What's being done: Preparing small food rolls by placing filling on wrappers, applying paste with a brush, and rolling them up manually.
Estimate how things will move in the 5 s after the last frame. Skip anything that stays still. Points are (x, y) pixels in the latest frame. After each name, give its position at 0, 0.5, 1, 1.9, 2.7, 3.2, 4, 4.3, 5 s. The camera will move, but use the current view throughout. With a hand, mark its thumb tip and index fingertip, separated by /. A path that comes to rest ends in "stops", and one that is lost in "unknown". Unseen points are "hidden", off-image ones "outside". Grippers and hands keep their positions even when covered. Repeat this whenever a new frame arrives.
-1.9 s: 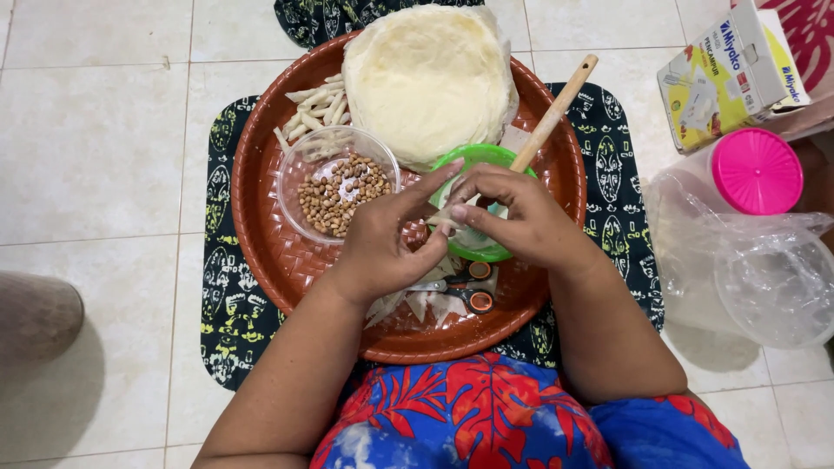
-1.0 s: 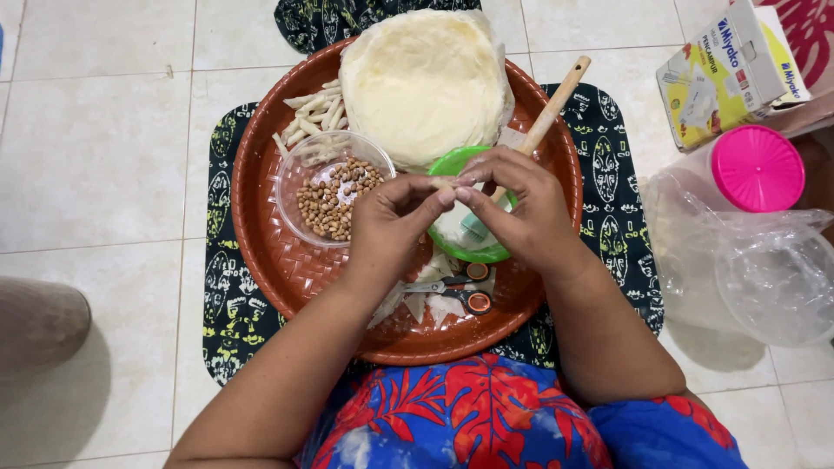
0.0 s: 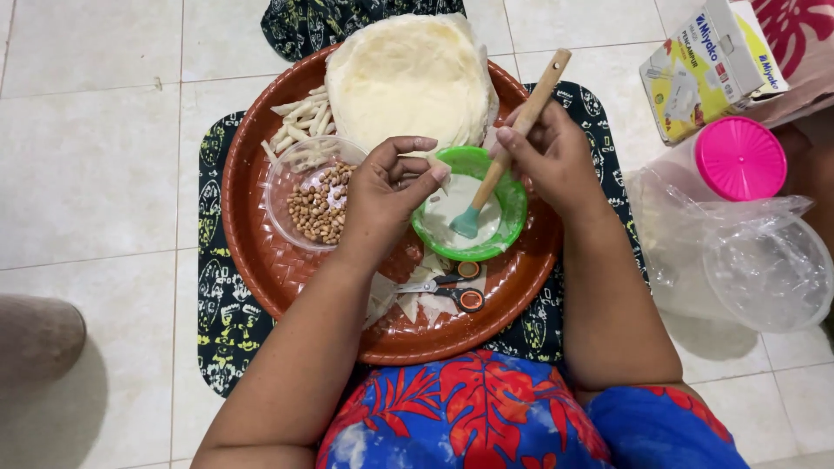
wooden-handled teal pastry brush: (513, 145) (615, 143) (630, 153) (555, 138) (526, 140) stops
thin rolled pastry wrapper: (437, 176) (438, 183) (446, 195) (444, 193) (443, 185) (446, 181) (448, 185) stops
left hand: (442, 178)/(432, 145) (439, 188)/(431, 150) (446, 202)/(448, 159) (447, 200)/(438, 152) (452, 195)/(444, 151) (450, 191)/(436, 147) (455, 199)/(438, 146) (460, 202)/(439, 146) (464, 205)/(441, 149)
right hand: (503, 136)/(510, 122) (633, 124)/(651, 110) (620, 154)/(649, 133) (567, 97)/(581, 78) (482, 171)/(475, 166) (456, 185)/(458, 176) (456, 189)/(457, 185) (457, 192)/(456, 187) (463, 195)/(449, 192)

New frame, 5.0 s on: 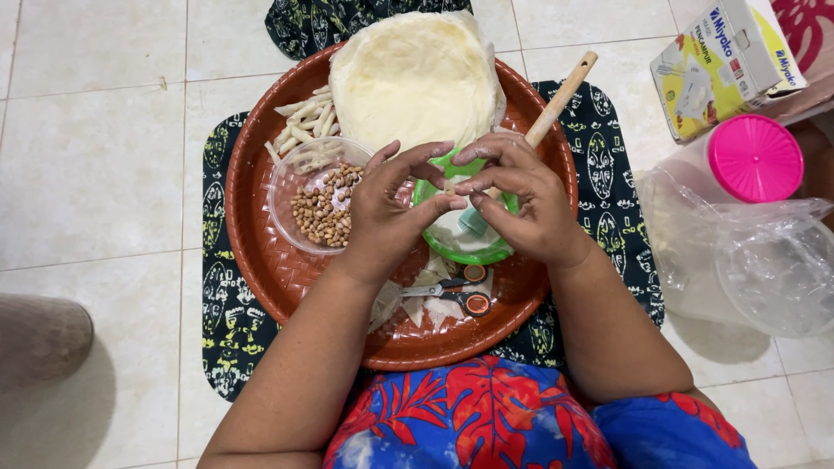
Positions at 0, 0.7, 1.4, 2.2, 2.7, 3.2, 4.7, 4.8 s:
thin rolled pastry wrapper: (453, 188) (453, 187) (451, 184) (453, 184) (438, 177) (432, 173) hidden hidden
left hand: (471, 205)/(448, 148) (472, 201)/(450, 150) (468, 195)/(444, 149) (463, 192)/(451, 151) (440, 178)/(424, 133) (430, 171)/(419, 130) (426, 301)/(433, 274) (436, 310)/(439, 277)
right hand: (469, 195)/(455, 192) (472, 193)/(454, 190) (469, 196)/(452, 186) (473, 190)/(456, 184) (504, 161)/(486, 146) (498, 161)/(483, 146) (509, 288)/(499, 278) (503, 287)/(498, 273)

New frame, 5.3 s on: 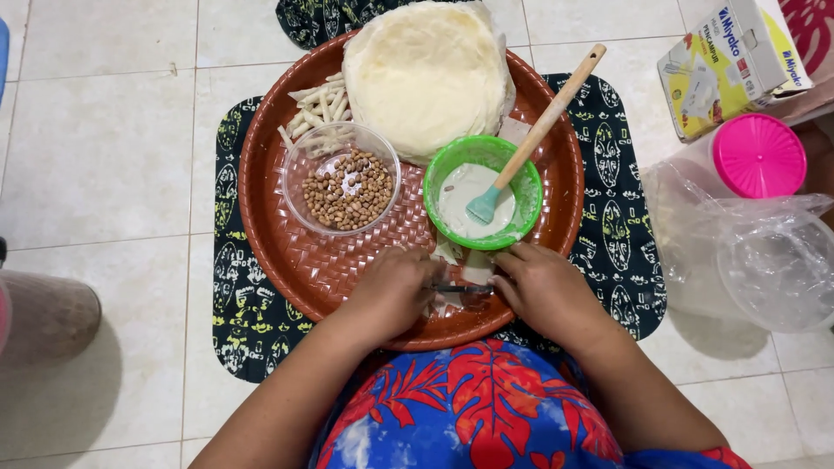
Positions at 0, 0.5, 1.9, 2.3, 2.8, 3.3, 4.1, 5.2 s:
small black and orange scissors: (451, 289) (380, 247) (452, 286) stops
small pale pastry wrapper piece: hidden hidden (326, 208) (297, 212) (306, 209) (298, 200) (442, 143) (440, 153)
left hand: (433, 298)/(435, 282) (373, 267)/(363, 251) (318, 205)/(306, 196) (290, 213)/(275, 201) (292, 210)/(289, 202) (279, 206)/(283, 196) (429, 151)/(430, 132) (435, 166)/(437, 144)
right hand: (496, 281)/(495, 265) (483, 287)/(485, 275) (421, 186)/(432, 187) (364, 174)/(355, 179) (348, 175)/(337, 178) (346, 168)/(337, 173) (451, 157)/(453, 158) (449, 167)/(452, 160)

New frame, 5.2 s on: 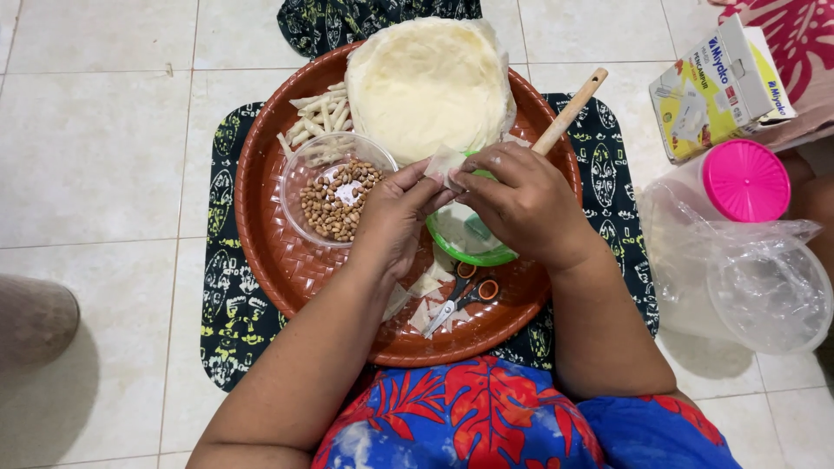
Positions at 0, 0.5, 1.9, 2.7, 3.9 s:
left hand: (439, 181)/(441, 159) (451, 187)/(451, 161) (443, 190)/(439, 164) (440, 190)/(448, 151) (433, 188)/(439, 142)

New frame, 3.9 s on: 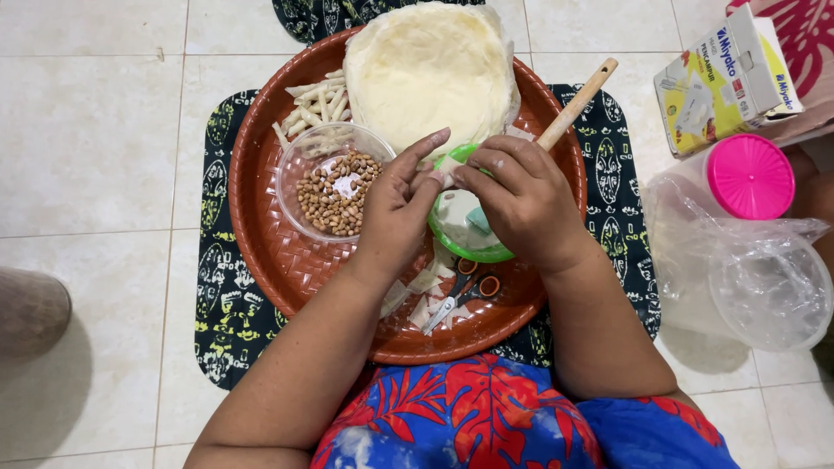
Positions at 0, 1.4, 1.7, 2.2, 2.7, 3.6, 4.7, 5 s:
wooden-handled teal pastry brush: (543, 143) (543, 143) (543, 143) (543, 143) (543, 143) (618, 141) (671, 169) (676, 176)
small pale pastry wrapper piece: (448, 172) (463, 191) (460, 186) (456, 176) (455, 169) (451, 160) (471, 185) (470, 187)
left hand: (435, 180)/(443, 132) (467, 199)/(468, 143) (465, 198)/(461, 140) (477, 191)/(465, 157) (474, 179)/(465, 168) (452, 177)/(447, 162) (469, 207)/(472, 167) (469, 204)/(470, 166)
right hand: (455, 168)/(461, 172) (481, 193)/(481, 185) (476, 190)/(480, 186) (472, 184)/(477, 176) (503, 166)/(500, 152) (628, 120)/(630, 118) (700, 159)/(703, 150) (707, 162)/(712, 156)

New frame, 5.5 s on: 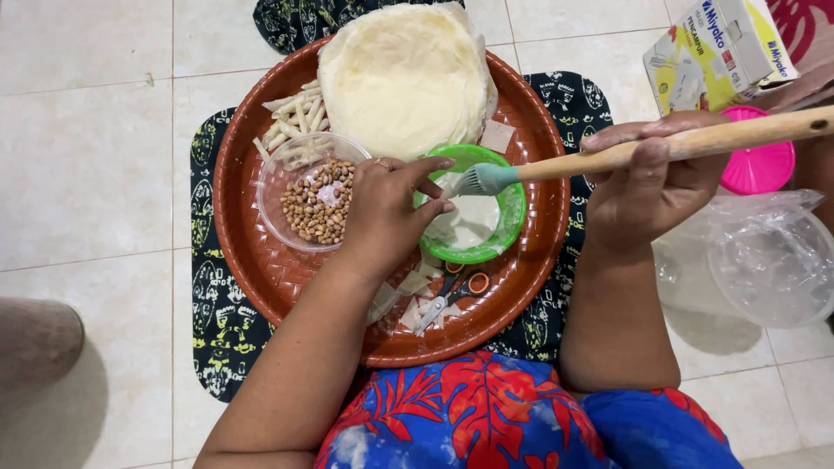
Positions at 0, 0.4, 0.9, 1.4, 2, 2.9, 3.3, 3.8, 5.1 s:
wooden-handled teal pastry brush: (639, 154) (547, 141) (533, 143) (526, 145) stops
left hand: (447, 208)/(449, 164) (447, 203)/(440, 153) (446, 199)/(436, 150) (450, 194)/(435, 149) (451, 195)/(438, 154) (454, 199)/(442, 154) (461, 201)/(447, 153) (462, 205)/(443, 159) (449, 198)/(438, 159)
right hand: (656, 140)/(667, 132) (554, 105)/(582, 65) (569, 105)/(636, 53) (476, 170)/(468, 166) (463, 184)/(462, 178) (456, 189)/(457, 184) (453, 191)/(454, 187) (457, 198)/(447, 193) (452, 186)/(455, 182)

